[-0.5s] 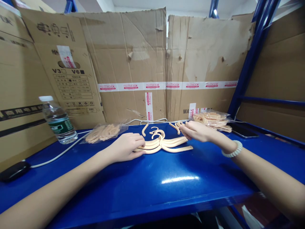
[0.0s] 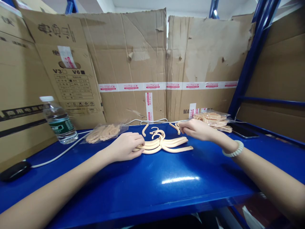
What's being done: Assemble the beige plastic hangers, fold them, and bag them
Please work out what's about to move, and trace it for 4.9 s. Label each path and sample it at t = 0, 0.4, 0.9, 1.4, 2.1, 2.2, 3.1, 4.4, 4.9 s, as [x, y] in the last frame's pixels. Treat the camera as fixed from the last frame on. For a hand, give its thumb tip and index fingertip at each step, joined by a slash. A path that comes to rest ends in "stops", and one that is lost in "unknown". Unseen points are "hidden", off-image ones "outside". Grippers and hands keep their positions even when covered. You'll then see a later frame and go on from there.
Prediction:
beige hanger hook: [155, 128] [155, 128] [155, 128] [155, 128] [155, 128] [155, 128] [155, 128] [156, 111] [169, 127]
beige hanger arm: [144, 130] [144, 130] [144, 130] [144, 130] [144, 130] [144, 130] [144, 130] [148, 129] [155, 142]
left hand: [142, 149]/[142, 148] [140, 146]/[143, 144] [136, 142]/[143, 140] [138, 140]/[144, 140] [139, 140]/[144, 141] [140, 140]/[144, 141] [138, 133]/[141, 133] [145, 131]/[148, 131] [154, 145]/[158, 143]
right hand: [185, 130]/[184, 135] [189, 130]/[180, 135] [189, 133]/[181, 137] [188, 132]/[182, 138] [188, 132]/[183, 139] [188, 132]/[182, 139] [185, 130]/[183, 137] [157, 113]/[157, 115] [170, 129]/[166, 128]

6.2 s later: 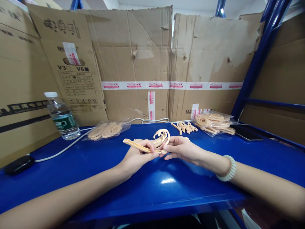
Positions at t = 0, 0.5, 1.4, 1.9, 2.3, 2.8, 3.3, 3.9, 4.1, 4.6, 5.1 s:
beige hanger hook: [165, 134] [164, 135] [167, 137] [160, 133] [159, 133] [158, 133] [151, 138] [151, 141] [150, 141] [156, 141] [159, 144]
beige hanger arm: [140, 147] [141, 152] [144, 140] [144, 141] [144, 141] [143, 141] [143, 141] [142, 141] [142, 141] [146, 142] [146, 140]
beige hanger arm: [177, 127] [177, 127] [177, 127] [177, 127] [177, 126] [175, 123] [162, 128] [171, 134] [170, 134] [170, 138] [169, 137]
left hand: [159, 153]/[154, 153] [160, 156]/[152, 159] [162, 153]/[154, 147] [162, 153]/[153, 148] [161, 152]/[153, 146] [161, 151]/[152, 146] [162, 155]/[153, 147] [162, 154]/[155, 148] [162, 156]/[156, 150] [162, 159]/[160, 149] [162, 156]/[158, 146]
right hand: [162, 147]/[160, 147] [159, 151]/[160, 148] [159, 152]/[163, 151] [180, 127]/[178, 128] [182, 131]/[178, 134] [183, 119]/[181, 116] [166, 138]/[168, 135] [162, 151]/[160, 149] [162, 153]/[161, 149] [163, 158]/[162, 153] [160, 158]/[158, 152]

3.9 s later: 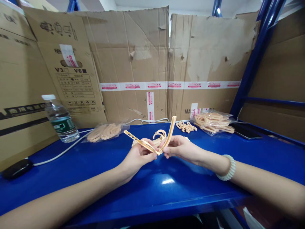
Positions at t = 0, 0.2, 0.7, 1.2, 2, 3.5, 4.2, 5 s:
beige hanger hook: [150, 142] [149, 142] [155, 141] [158, 144] [162, 117] [162, 132] [156, 122] [155, 123]
beige hanger arm: [141, 142] [141, 142] [145, 143] [145, 140] [149, 137] [145, 143] [144, 131] [144, 130]
beige hanger arm: [170, 134] [168, 134] [169, 138] [168, 137] [177, 132] [177, 140] [168, 128] [168, 128]
beige plastic hanger: [164, 139] [164, 139] [164, 139] [164, 139] [164, 139] [161, 139] [156, 127] [156, 127]
stack of beige plastic hangers: [160, 143] [160, 143] [160, 143] [160, 143] [160, 143] [162, 146] [157, 131] [157, 131]
left hand: [161, 155]/[154, 149] [161, 156]/[155, 150] [162, 160]/[160, 149] [161, 156]/[158, 146] [143, 137]/[141, 135] [163, 171]/[159, 146] [157, 143]/[154, 131] [153, 140]/[153, 137]
right hand: [162, 152]/[160, 149] [161, 154]/[160, 149] [162, 159]/[162, 154] [159, 159]/[157, 152] [186, 131]/[187, 129] [168, 165]/[166, 143] [159, 139]/[160, 128] [178, 115]/[177, 120]

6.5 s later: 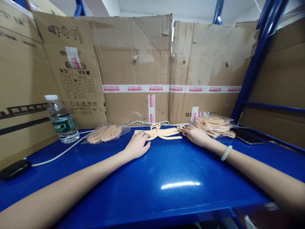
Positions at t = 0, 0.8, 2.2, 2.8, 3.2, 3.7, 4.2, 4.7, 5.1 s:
beige hanger hook: [156, 126] [161, 116] [155, 126] [155, 127] [155, 127] [156, 124] [156, 125] [155, 127] [152, 121]
beige hanger arm: [144, 133] [150, 134] [147, 143] stops
beige hanger arm: [168, 131] [174, 138] [170, 144] [170, 145] [169, 144] [170, 143] [169, 144] [169, 143] [169, 139]
small beige hanger end piece: [181, 128] [195, 120] [191, 133] [187, 134] [187, 133] [187, 133] [187, 134] [188, 132] [192, 128]
left hand: [149, 142]/[151, 139] [152, 136]/[157, 133] [148, 144]/[151, 143] [148, 145]/[151, 144] [148, 145]/[151, 143] [149, 145]/[151, 144] [148, 144]/[151, 144] [148, 145]/[151, 144] [149, 145]/[151, 140]
right hand: [186, 133]/[181, 132] [199, 114]/[196, 113] [185, 142]/[181, 139] [181, 143]/[183, 139] [180, 142]/[184, 140] [179, 139]/[184, 139] [181, 141]/[185, 141] [178, 139]/[185, 138] [180, 134]/[184, 134]

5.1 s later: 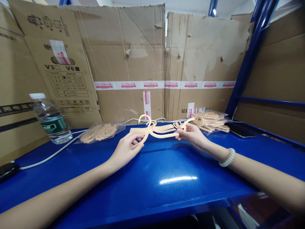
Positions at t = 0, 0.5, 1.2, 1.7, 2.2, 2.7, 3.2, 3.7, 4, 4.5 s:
beige hanger hook: [146, 118] [152, 127] [152, 134] stops
beige hanger arm: [164, 135] [167, 143] stops
small beige hanger end piece: [186, 123] [188, 135] [190, 141] stops
left hand: [143, 143]/[146, 137] [137, 144]/[140, 144] [136, 143]/[139, 145] [133, 144]/[135, 145] [132, 144]/[134, 146] [134, 145]/[139, 143] stops
right hand: [175, 130]/[179, 130] [191, 135]/[188, 135] [191, 142]/[193, 141] [190, 141]/[192, 140] [189, 141]/[191, 140] [188, 141]/[190, 140] [188, 141]/[189, 140] [187, 140]/[189, 140] stops

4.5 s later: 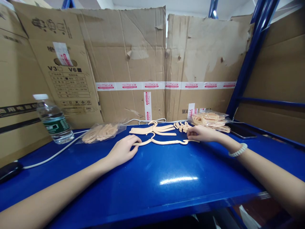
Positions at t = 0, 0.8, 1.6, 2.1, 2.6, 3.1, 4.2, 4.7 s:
small beige hanger end piece: hidden hidden hidden hidden hidden [180, 126] [185, 119] [183, 116]
left hand: [136, 146]/[141, 145] [138, 146]/[144, 144] [138, 144]/[144, 139] [141, 139]/[142, 127] [139, 141]/[144, 139] stops
right hand: [188, 139]/[190, 140] [178, 135]/[172, 134] [183, 128]/[184, 130] [184, 126]/[193, 130] [184, 128]/[181, 126] [182, 131]/[178, 133] [190, 115]/[190, 116] [183, 125]/[181, 124]

